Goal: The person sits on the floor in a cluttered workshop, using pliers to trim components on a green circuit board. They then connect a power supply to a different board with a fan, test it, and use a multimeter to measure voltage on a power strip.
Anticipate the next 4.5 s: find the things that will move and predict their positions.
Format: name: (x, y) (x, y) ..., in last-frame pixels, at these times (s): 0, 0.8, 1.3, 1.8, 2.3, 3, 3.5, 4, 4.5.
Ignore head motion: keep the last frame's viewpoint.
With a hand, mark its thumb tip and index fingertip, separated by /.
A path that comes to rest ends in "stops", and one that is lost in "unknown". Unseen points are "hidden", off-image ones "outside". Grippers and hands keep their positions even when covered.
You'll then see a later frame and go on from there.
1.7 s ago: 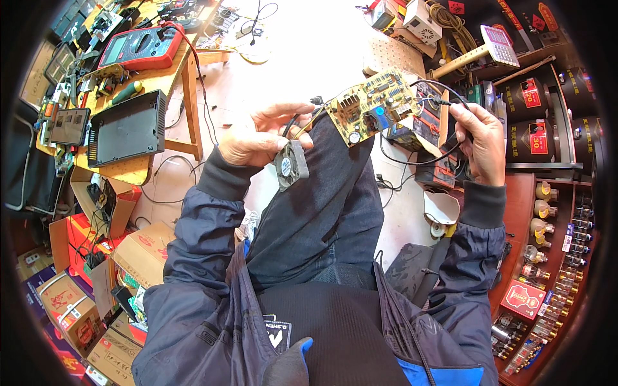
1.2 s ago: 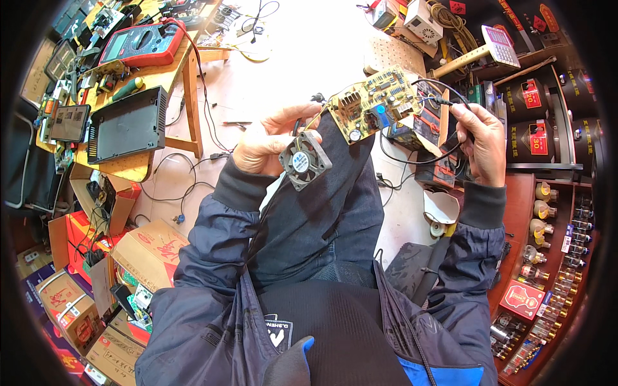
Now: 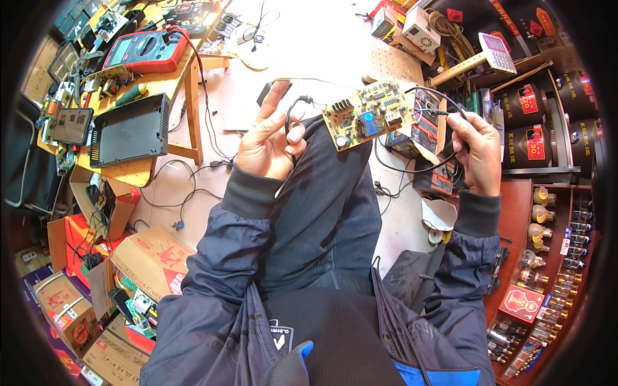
yellow circuit board: (368, 115) (369, 102) stops
small black cooling fan: (267, 93) (273, 73) stops
black output cable with connector: (439, 113) (439, 105) (437, 99) (438, 99) (438, 100) (438, 101) (439, 101) (439, 100) (434, 95)
left hand: (278, 113)/(281, 81) (290, 97)/(290, 58) (286, 102)/(285, 64) (286, 102)/(284, 63) (286, 103)/(281, 63) (283, 102)/(281, 64) (282, 102)/(280, 64) (284, 99)/(284, 62) (289, 97)/(288, 64)
right hand: (454, 116)/(451, 120) (455, 110)/(452, 113) (451, 102)/(450, 107) (452, 102)/(450, 105) (453, 103)/(451, 108) (454, 104)/(450, 108) (453, 105)/(450, 108) (453, 104)/(451, 109) (448, 97)/(446, 102)

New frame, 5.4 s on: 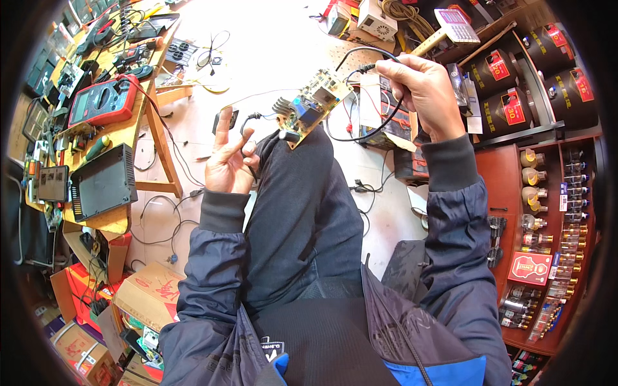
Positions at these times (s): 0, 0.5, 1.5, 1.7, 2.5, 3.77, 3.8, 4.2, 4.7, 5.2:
yellow circuit board: (311, 106) (309, 92) (291, 65) (282, 79) (268, 92) stops
small black cooling fan: (224, 122) (206, 123) (231, 66) (234, 82) (240, 96) stops
black mains cord with plug: (244, 154) (234, 160) (241, 102) (241, 110) (243, 110) (232, 109) (232, 110) (231, 110) (247, 130) (231, 115)
black output cable with connector: (369, 68) (394, 80) (342, 66) (322, 79) (304, 95) (317, 74) (318, 74) (307, 71) stops
left hand: (235, 141)/(226, 109) (220, 144)/(207, 102) (238, 78)/(232, 56) (238, 91)/(233, 75) (247, 98)/(241, 95) (239, 113)/(225, 107) (237, 117)/(224, 110) (233, 108)/(228, 120) (236, 74)/(250, 85) (226, 149)/(229, 153)
right hand: (383, 64)/(386, 74) (407, 79)/(406, 85) (351, 64)/(349, 67) (326, 72)/(326, 78) (306, 84)/(306, 84) (343, 51)/(349, 47) (345, 52)/(352, 47) (329, 102)/(326, 94) (235, 129)/(233, 135) (251, 93)/(243, 100)

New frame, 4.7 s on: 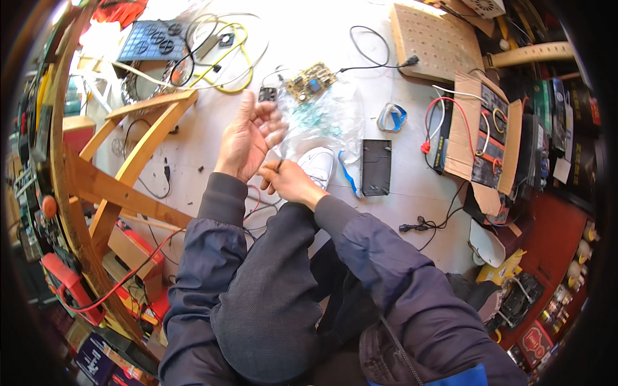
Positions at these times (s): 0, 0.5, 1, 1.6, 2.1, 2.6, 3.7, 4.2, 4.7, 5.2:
black mains cord with plug: (277, 167) (244, 172) (243, 189) (253, 345) (186, 377) (248, 358) (236, 338) (230, 333) (230, 337) (222, 335)
left hand: (242, 95)/(272, 107) (246, 220)/(252, 220) (164, 186)/(207, 157) (237, 363)/(234, 344) (225, 382)/(226, 370) (237, 348)/(241, 343) (219, 344)/(222, 332) (210, 329)/(217, 322) (207, 331)/(217, 325) (205, 340)/(205, 328)
right hand: (259, 171)/(258, 175) (270, 143)/(261, 141) (250, 220)/(234, 219) (253, 352)/(220, 305) outside/(179, 380) (230, 358)/(232, 361) (220, 340)/(214, 323) (216, 334)/(217, 324) (214, 339)/(217, 327) (211, 340)/(206, 322)

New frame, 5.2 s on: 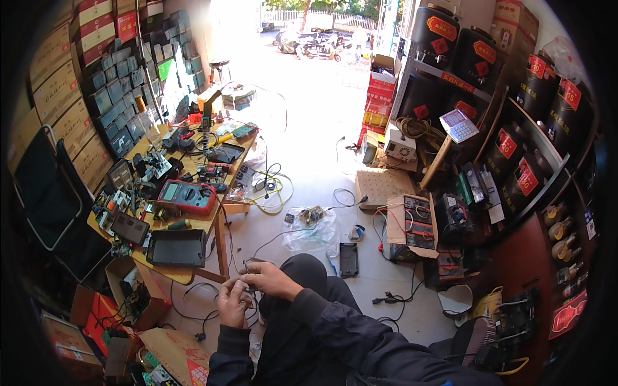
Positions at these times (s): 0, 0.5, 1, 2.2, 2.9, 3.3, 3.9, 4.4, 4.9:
black mains cord with plug: (248, 285) (252, 278) (248, 277) (249, 280) (248, 280) (245, 279) (240, 278) (234, 254) (236, 233)
left hand: (235, 281)/(237, 279) (220, 291)/(221, 288) (207, 296)/(208, 291) (208, 299)/(209, 295) (236, 296)/(228, 276) (310, 270)/(295, 214) (152, 200)/(156, 197) (163, 138)/(158, 137) (172, 133)/(170, 124)
right hand: (243, 278)/(241, 275) (245, 269)/(243, 268) (240, 268)/(239, 268) (241, 268)/(240, 270) (240, 269)/(242, 274) (246, 260)/(247, 264) (234, 268)/(240, 273) (238, 242)/(238, 246) (231, 235)/(229, 238)

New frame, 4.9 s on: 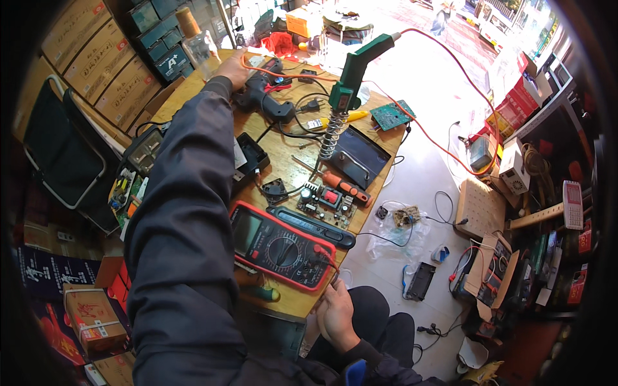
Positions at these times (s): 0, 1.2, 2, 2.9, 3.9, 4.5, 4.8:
black mains cord with plug: (335, 278) (354, 240) (369, 242) (364, 235) (340, 305) (387, 322) (378, 335)
white power strip: (253, 63) hidden (249, 75) (249, 66) (524, 94) (383, 319) (350, 323)
left hand: (247, 67)/(246, 51) (246, 72)/(236, 72) (245, 81)/(237, 79) (250, 74)/(232, 73) (552, 98)/(529, 81) (378, 336)/(383, 316) (342, 318)/(362, 316)
right hand: (328, 280)/(323, 280) (307, 287)/(302, 282) (310, 287)/(307, 280) (306, 286)/(301, 277) (346, 292)/(342, 296) (399, 319)/(394, 313) (389, 336)/(389, 329)

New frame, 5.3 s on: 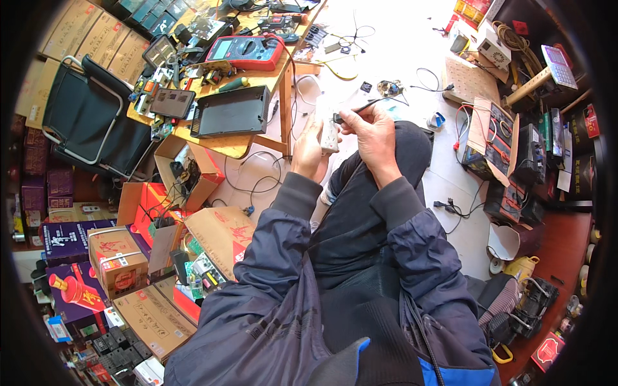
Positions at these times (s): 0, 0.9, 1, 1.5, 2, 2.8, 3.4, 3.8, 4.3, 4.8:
white power strip: (329, 130) (329, 126) (328, 128) (329, 127) (326, 129) (327, 132) (311, 128) (321, 127) stops
left hand: (315, 119)/(329, 113) (319, 116)/(331, 109) (320, 119)/(332, 113) (319, 116)/(331, 109) (317, 119)/(329, 115) (315, 112)/(333, 111) (296, 117)/(315, 115) (304, 118)/(326, 121) stops
right hand: (345, 111)/(349, 114) (340, 114)/(345, 118) (340, 115)/(343, 118) (339, 114)/(342, 116) (330, 112)/(335, 133) (328, 116)/(336, 136) (321, 115)/(321, 131) (330, 112)/(337, 133) (327, 116)/(332, 130) (328, 115)/(331, 131)

